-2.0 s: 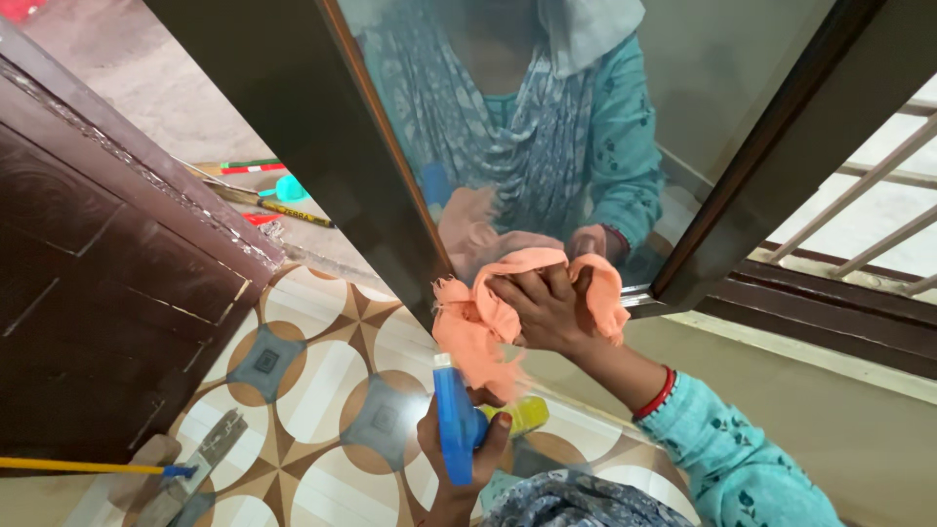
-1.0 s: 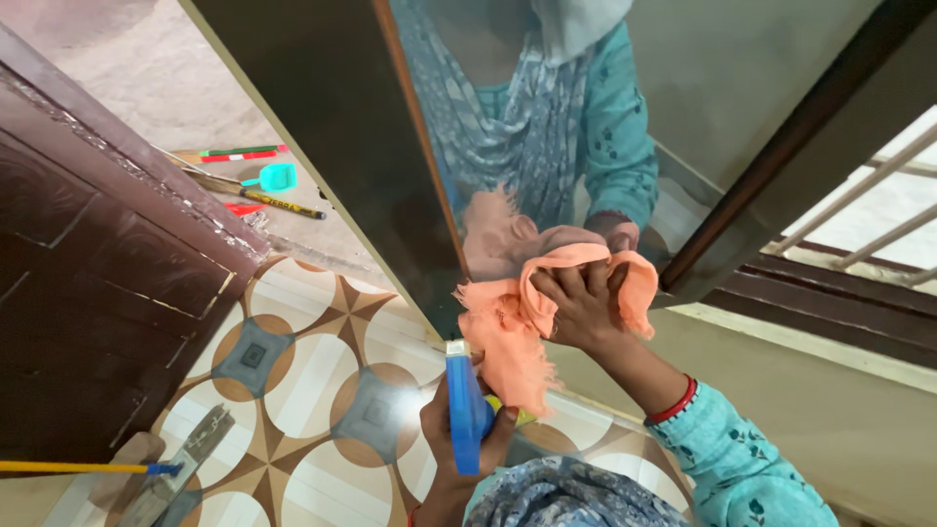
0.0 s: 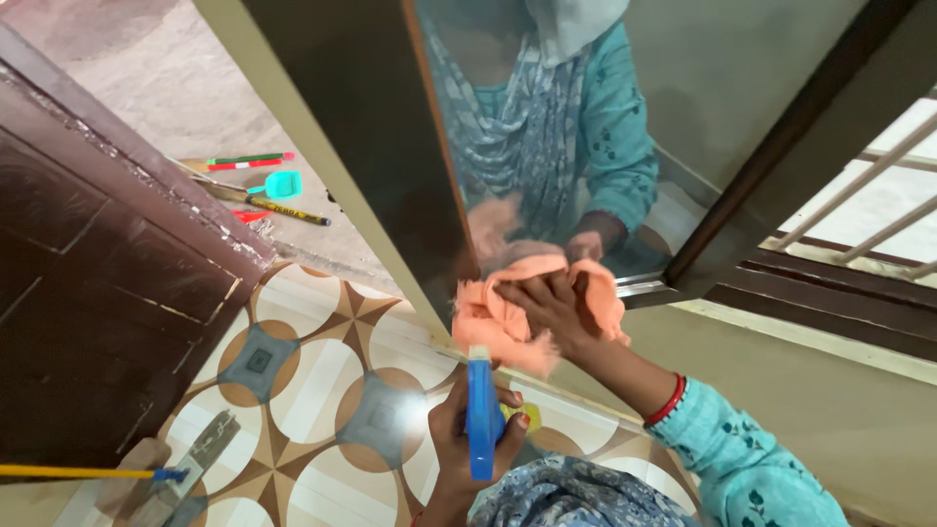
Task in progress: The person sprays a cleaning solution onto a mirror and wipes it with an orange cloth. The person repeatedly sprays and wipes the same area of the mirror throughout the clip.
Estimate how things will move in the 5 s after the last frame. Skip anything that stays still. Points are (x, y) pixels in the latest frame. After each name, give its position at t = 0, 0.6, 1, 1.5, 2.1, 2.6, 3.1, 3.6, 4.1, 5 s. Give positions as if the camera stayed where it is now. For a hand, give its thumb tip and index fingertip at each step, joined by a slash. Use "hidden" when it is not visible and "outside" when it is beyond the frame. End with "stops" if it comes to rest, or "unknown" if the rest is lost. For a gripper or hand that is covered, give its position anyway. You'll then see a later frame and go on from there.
orange cloth: (515, 307) (590, 289) (516, 317) (604, 318) (567, 331) (597, 330) (582, 326) (615, 266) (629, 251) (637, 310)
spray bottle with blue trigger head: (489, 416) (491, 414) (476, 416) (506, 373) (516, 358) (509, 357) (508, 352) (512, 354) (519, 355) (591, 336)
brown-framed reflective window panel: (586, 139) (578, 141) (585, 138) (573, 136) (582, 138) (565, 146) (522, 155) (504, 144) (492, 135) (524, 98)
left hand: (523, 414)/(498, 373) (525, 414)/(499, 364) (511, 412)/(481, 361) (533, 369)/(501, 322) (537, 355)/(516, 328) (532, 360)/(514, 319) (530, 351)/(512, 311) (527, 357)/(514, 316) (534, 358)/(515, 318) (609, 340)/(609, 309)
right hand: (513, 311)/(506, 273) (568, 283)/(591, 236) (502, 325)/(505, 281) (594, 327)/(612, 293) (550, 334)/(545, 310) (581, 328)/(612, 297) (579, 329)/(584, 294) (614, 276)/(648, 234) (621, 278)/(685, 197) (630, 300)/(680, 266)

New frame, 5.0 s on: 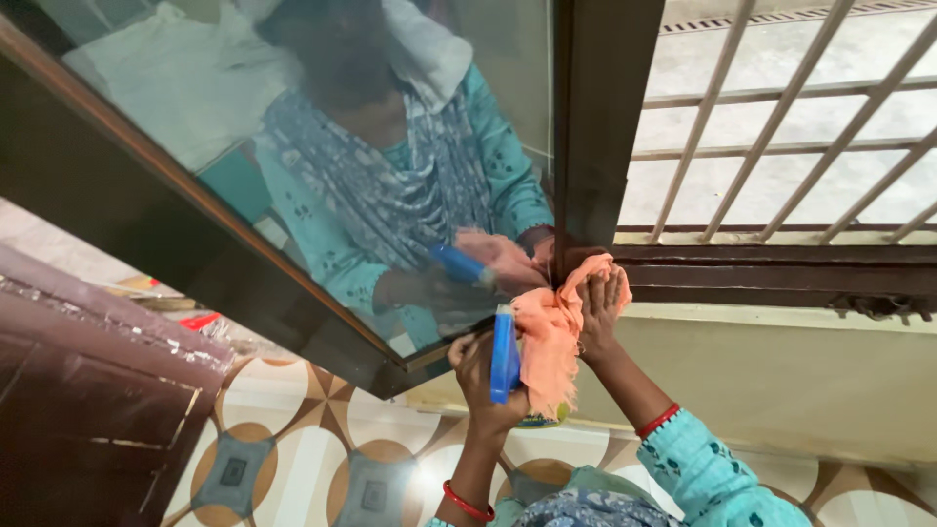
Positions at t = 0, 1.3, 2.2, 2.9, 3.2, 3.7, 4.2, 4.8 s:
orange cloth: (556, 325) (554, 364) (551, 307) (545, 303) (560, 276) (558, 296) (554, 304) (549, 285)
spray bottle with blue trigger head: (508, 366) (527, 425) (495, 408) (476, 394) (482, 389) (483, 385) (480, 388) (478, 394)
brown-framed reflective window panel: (381, 168) (336, 199) (307, 207) (294, 197) (291, 194) (298, 196) (297, 201) (302, 212)
left hand: (526, 365)/(518, 336) (546, 423)/(514, 385) (516, 403)/(492, 355) (496, 393)/(478, 347) (502, 389)/(484, 344) (501, 382)/(484, 337) (502, 384)/(488, 351) (498, 391)/(486, 349)
right hand: (550, 316)/(580, 276) (551, 392)/(554, 330) (506, 340)/(544, 276) (493, 286)/(546, 264) (488, 243)/(545, 220) (499, 286)/(549, 253) (503, 293)/(539, 257) (503, 276)/(546, 236)

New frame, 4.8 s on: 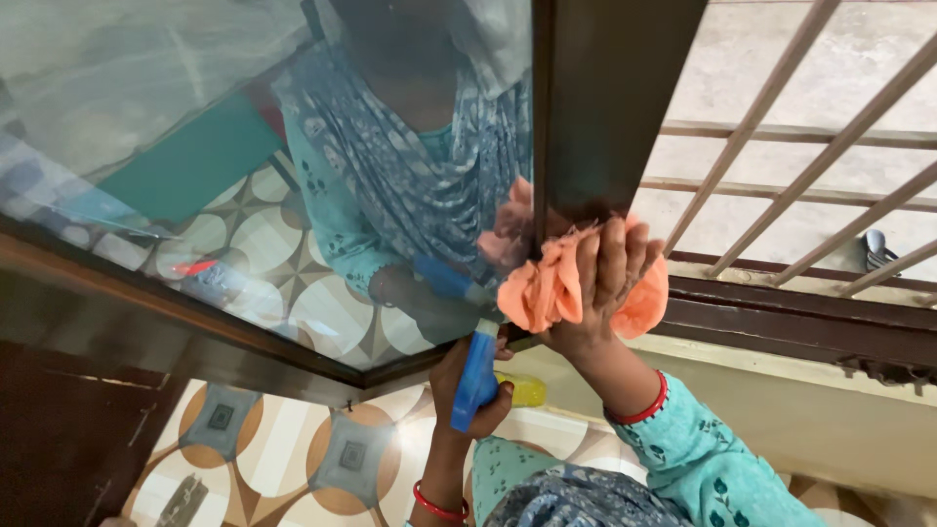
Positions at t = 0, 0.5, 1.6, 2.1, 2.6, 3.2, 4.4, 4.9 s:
orange cloth: (574, 281) (566, 309) (566, 301) (557, 336) (576, 328) (554, 338) (478, 374) (471, 376)
spray bottle with blue trigger head: (485, 382) (481, 374) (468, 386) (470, 367) (479, 360) (453, 399) (390, 459) (354, 467)
brown-framed reflective window panel: (322, 176) (334, 189) (337, 187) (359, 167) (366, 160) (373, 185) (424, 204) (495, 197)
left hand: (505, 381)/(498, 337) (501, 377)/(494, 335) (482, 386)/(473, 340) (485, 370)/(478, 319) (493, 366)/(488, 316) (470, 396)/(454, 352) (408, 456)/(397, 402) (373, 466)/(349, 400)
right hand: (526, 266)/(579, 229) (518, 299)/(563, 265) (520, 296)/(566, 265) (503, 340)/(527, 311) (519, 325)/(552, 290) (507, 348)/(527, 304) (418, 399)/(428, 367) (427, 389)/(424, 369)

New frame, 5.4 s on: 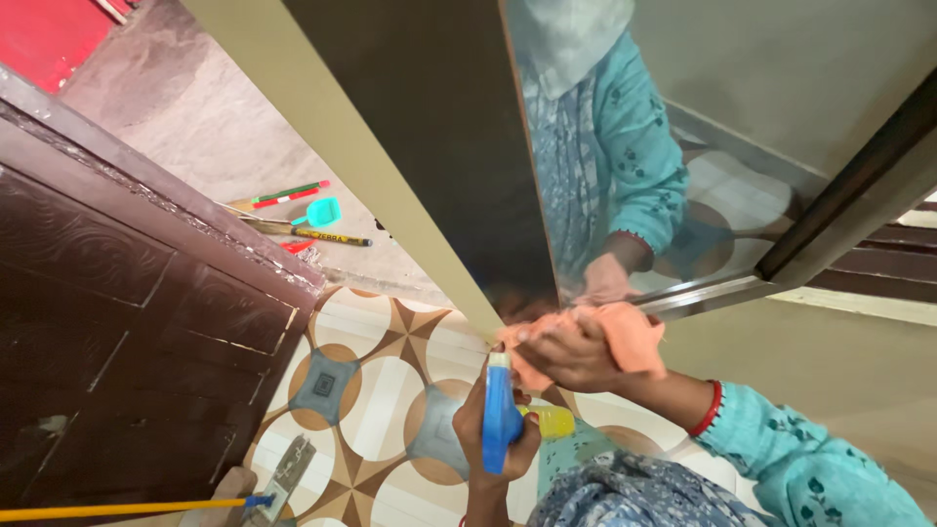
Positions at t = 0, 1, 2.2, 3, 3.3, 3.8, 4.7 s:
orange cloth: (593, 337) (564, 309) (590, 287) (706, 155) (747, 152) (683, 260) (591, 281)
spray bottle with blue trigger head: (508, 417) (512, 414) (529, 403) (522, 413) (531, 413) (541, 408) (526, 417)
brown-framed reflective window panel: (659, 146) (623, 127) (574, 83) (506, 101) (498, 102) (509, 94) (609, 125)
left hand: (531, 413)/(499, 351) (537, 410)/(512, 368) (553, 398)/(526, 355) (541, 409)/(508, 357) (549, 407)/(517, 349) (564, 396)/(540, 350) (554, 411)/(529, 365)
right hand: (550, 366)/(533, 349) (516, 339)/(506, 305) (515, 323)/(514, 264) (614, 170)/(715, 49) (656, 162)/(766, 50) (636, 243)/(703, 183) (519, 302)/(526, 248)

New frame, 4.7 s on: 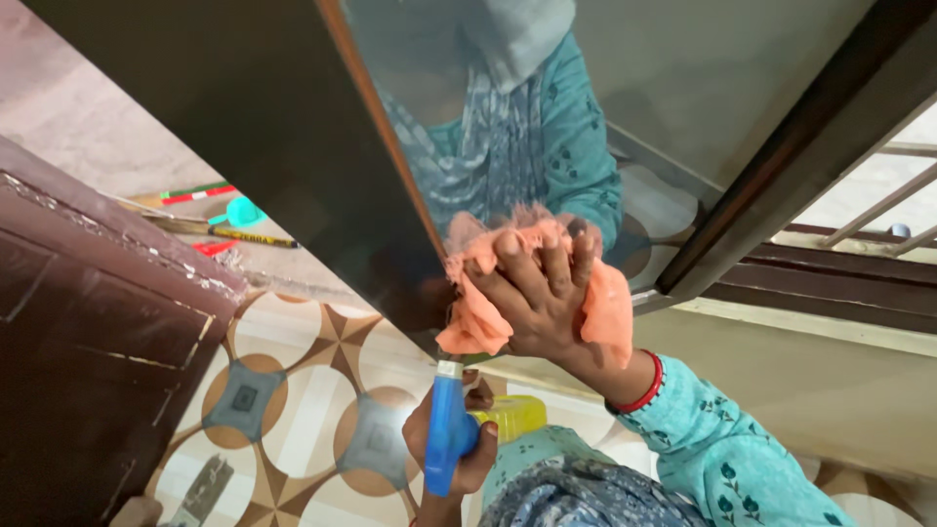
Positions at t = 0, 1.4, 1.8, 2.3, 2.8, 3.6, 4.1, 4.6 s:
orange cloth: (534, 290) (620, 333) (558, 351) (585, 348) (668, 325) (628, 267) (525, 285) (648, 219)
spray bottle with blue trigger head: (466, 425) (480, 424) (481, 432) (493, 422) (500, 403) (479, 395) (474, 396) (480, 391)
brown-framed reflective window panel: (556, 139) (458, 183) (478, 169) (483, 159) (485, 133) (459, 102) (465, 100) (473, 97)
left hand: (494, 418)/(471, 372) (499, 418)/(486, 379) (500, 424)/(483, 385) (513, 415)/(498, 371) (523, 402)/(509, 353) (503, 389)/(495, 363) (499, 396)/(493, 368) (498, 389)/(495, 357)
right hand: (463, 308)/(471, 254) (573, 331)/(586, 316) (511, 366)/(511, 337) (540, 356)/(544, 330) (632, 335)/(668, 306) (570, 288)/(605, 240) (495, 314)/(491, 268) (584, 234)/(623, 167)

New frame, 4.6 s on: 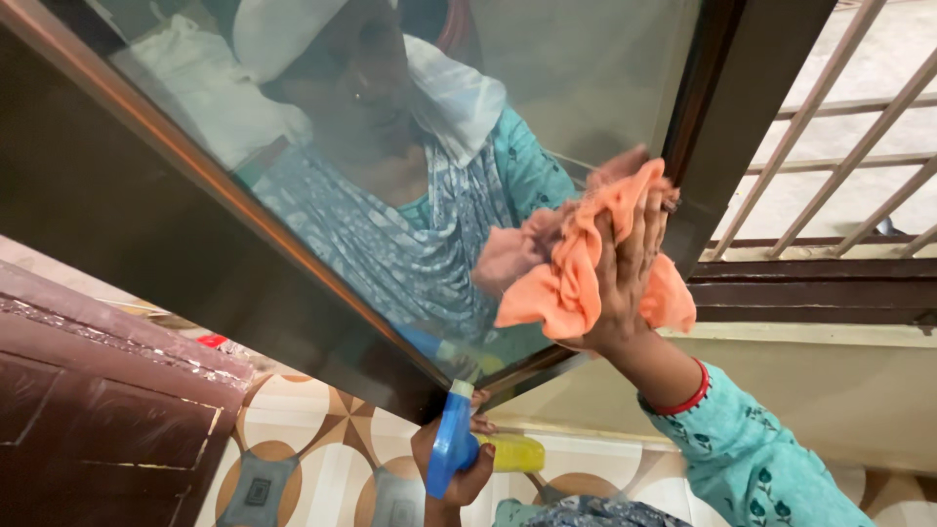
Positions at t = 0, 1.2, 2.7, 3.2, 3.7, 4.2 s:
orange cloth: (589, 263) (474, 264) (597, 349) (567, 364) (656, 293) (620, 232)
spray bottle with blue trigger head: (468, 445) (457, 450) (465, 443) (500, 415) (504, 415) (529, 393)
brown-framed reflective window panel: (425, 168) (442, 169) (431, 218) (503, 185) (466, 171) (389, 179)
left hand: (486, 440)/(479, 408) (476, 447)/(473, 424) (479, 438)/(462, 398) (512, 415)/(504, 376) (517, 413)/(506, 370) (542, 393)/(528, 347)
right hand: (535, 283)/(558, 220) (435, 300)/(437, 223) (562, 369)/(573, 337) (532, 393)/(532, 354) (620, 320)/(666, 284) (565, 259)/(627, 209)

